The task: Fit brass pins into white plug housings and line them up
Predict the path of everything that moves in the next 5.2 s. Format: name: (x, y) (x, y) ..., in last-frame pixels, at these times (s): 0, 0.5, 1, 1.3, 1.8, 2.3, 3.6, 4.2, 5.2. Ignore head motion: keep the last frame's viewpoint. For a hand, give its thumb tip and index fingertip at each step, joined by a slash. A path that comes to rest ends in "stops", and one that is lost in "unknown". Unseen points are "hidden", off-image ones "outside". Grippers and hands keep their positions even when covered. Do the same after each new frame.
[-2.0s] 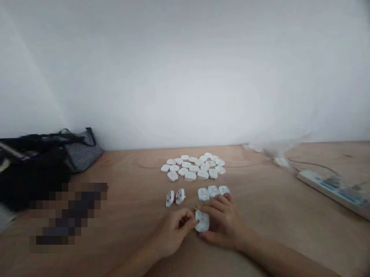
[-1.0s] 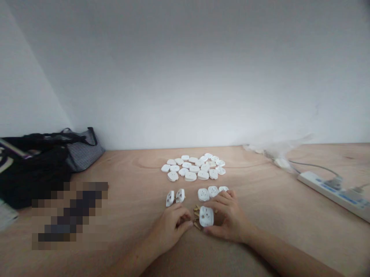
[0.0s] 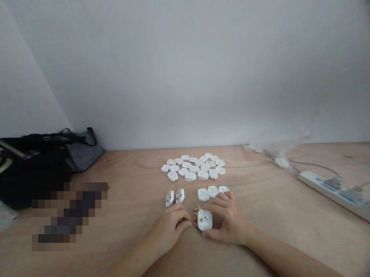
brass pin: hidden hidden (192, 215) (195, 214) (200, 220) (200, 220) hidden hidden hidden
brass pin: hidden hidden hidden hidden hidden hidden hidden (214, 208) (202, 219)
left hand: (189, 221)/(191, 225) (189, 213)/(193, 218) (190, 215)/(193, 219) (191, 214)/(195, 215) (199, 220)/(201, 220) (198, 220)/(201, 220) (203, 240)/(201, 212) (201, 241)/(200, 213) (202, 239)/(201, 213)
right hand: (204, 235)/(201, 211) (204, 237)/(201, 210) (203, 237)/(200, 212) (202, 239)/(199, 213) (200, 245)/(197, 217) (200, 246)/(196, 217) (208, 231)/(209, 210) (220, 206)/(219, 210) (207, 226)/(201, 229)

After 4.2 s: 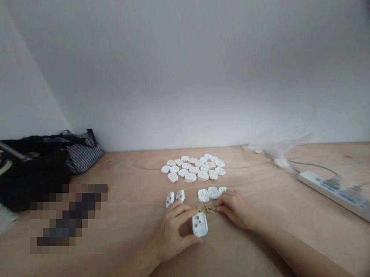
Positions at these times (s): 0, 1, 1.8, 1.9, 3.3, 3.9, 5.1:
white plug housing: (199, 225) (199, 223) (199, 221) (200, 222) (191, 195) stops
white plug housing: (203, 195) (203, 195) (203, 195) (203, 195) (203, 195) (209, 214) (205, 223)
brass pin: (214, 209) (202, 220) hidden hidden hidden hidden hidden
left hand: (202, 242)/(200, 213) (203, 240)/(202, 214) (202, 238)/(201, 211) (203, 240)/(201, 212) (197, 236)/(201, 218) (196, 226)/(203, 222) (199, 224)/(203, 226)
right hand: (220, 207)/(219, 211) (207, 227)/(201, 230) (204, 244)/(199, 207) (203, 246)/(198, 211) (201, 203)/(199, 189) (207, 228)/(206, 208) (204, 242)/(200, 215)

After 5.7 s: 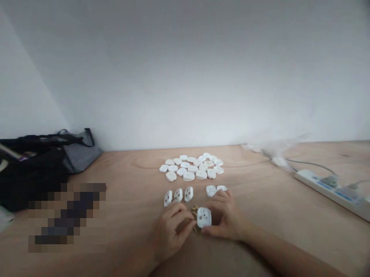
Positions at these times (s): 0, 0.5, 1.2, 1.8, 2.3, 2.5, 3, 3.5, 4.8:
white plug housing: (204, 217) (206, 215) (202, 224) (201, 228) (201, 223) (200, 223) (199, 224) (198, 224) (198, 220)
brass pin: hidden hidden hidden hidden hidden hidden (204, 208) (208, 208) (201, 219)
left hand: (193, 221)/(195, 222) (191, 220)/(193, 226) (195, 218)/(194, 223) (201, 221)/(198, 221) (203, 242)/(200, 212) (203, 239)/(201, 211) (202, 240)/(201, 215) (201, 241)/(201, 216) (201, 233)/(197, 215)
right hand: (203, 234)/(201, 213) (205, 232)/(203, 210) (201, 244)/(197, 215) (198, 250)/(194, 219) (201, 248)/(196, 213) (200, 248)/(196, 211) (208, 211)/(204, 209) (211, 203)/(211, 206) (202, 218)/(203, 225)

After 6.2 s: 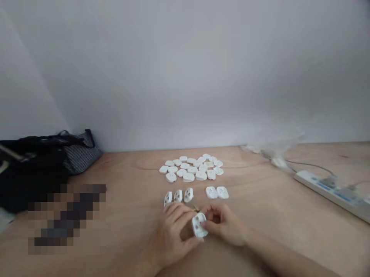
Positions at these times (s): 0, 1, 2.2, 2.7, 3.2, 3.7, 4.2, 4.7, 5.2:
white plug housing: (199, 225) (202, 190) (198, 194) stops
white plug housing: (211, 192) (211, 192) (210, 210) (201, 220) (201, 220) (201, 222) (208, 209) (207, 211) (205, 215)
left hand: (204, 239)/(199, 217) (195, 229)/(198, 219) (189, 218)/(193, 222) (191, 217)/(195, 218) (193, 221)/(196, 221) (197, 226)/(202, 226) (194, 224)/(200, 218) (195, 228)/(202, 217) (190, 223)/(193, 227)
right hand: (199, 225)/(200, 219) (202, 198)/(202, 187) (211, 221)/(207, 203) (201, 237)/(200, 215) (200, 238)/(198, 214) (199, 240)/(198, 216) (208, 221)/(207, 203) (207, 224)/(206, 205) (205, 231)/(203, 209)

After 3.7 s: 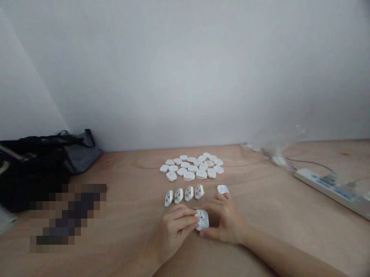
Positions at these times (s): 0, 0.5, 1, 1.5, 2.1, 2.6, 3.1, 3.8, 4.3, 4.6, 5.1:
white plug housing: (202, 220) (209, 207) (208, 209) (206, 212) (205, 214) (200, 222) (200, 224) (200, 222) (196, 220) (196, 222) (200, 226)
left hand: (198, 224)/(203, 224) (195, 222)/(201, 216) (195, 226)/(203, 215) (191, 221)/(193, 225) (186, 220)/(189, 226) (194, 213)/(198, 216) (197, 217)/(199, 217) (202, 239)/(200, 210) (196, 232)/(197, 211) (194, 233)/(198, 211) (199, 241)/(201, 212)
right hand: (200, 238)/(199, 214) (208, 219)/(208, 202) (207, 222)/(207, 204) (205, 229)/(204, 207) (205, 229)/(203, 208) (199, 242)/(197, 214) (199, 244)/(196, 216) (201, 245)/(196, 213) (205, 233)/(200, 207) (206, 222)/(199, 214) (214, 213)/(205, 210)

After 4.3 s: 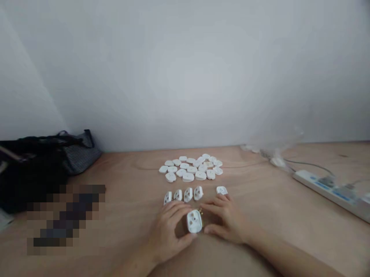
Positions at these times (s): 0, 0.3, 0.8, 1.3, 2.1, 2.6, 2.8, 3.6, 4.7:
white plug housing: (194, 222) (195, 223) (198, 227) (197, 225) (196, 222) (196, 220) (196, 219) (199, 222) (207, 191)
brass pin: hidden hidden (204, 212) (204, 212) (200, 221) (200, 220) (200, 219) hidden hidden
left hand: (195, 234)/(195, 212) (192, 235)/(197, 212) (198, 242)/(200, 213) (198, 241)/(200, 213) (199, 238)/(198, 211) (198, 234)/(195, 211) (198, 234)/(196, 210) (202, 240)/(198, 211) (201, 246)/(206, 212)
right hand: (204, 235)/(199, 208) (205, 223)/(198, 215) (213, 215)/(203, 211) (208, 209)/(207, 213) (204, 221)/(201, 225) (205, 221)/(200, 224) (205, 221)/(200, 223) (200, 241)/(198, 214) (212, 200)/(212, 181)

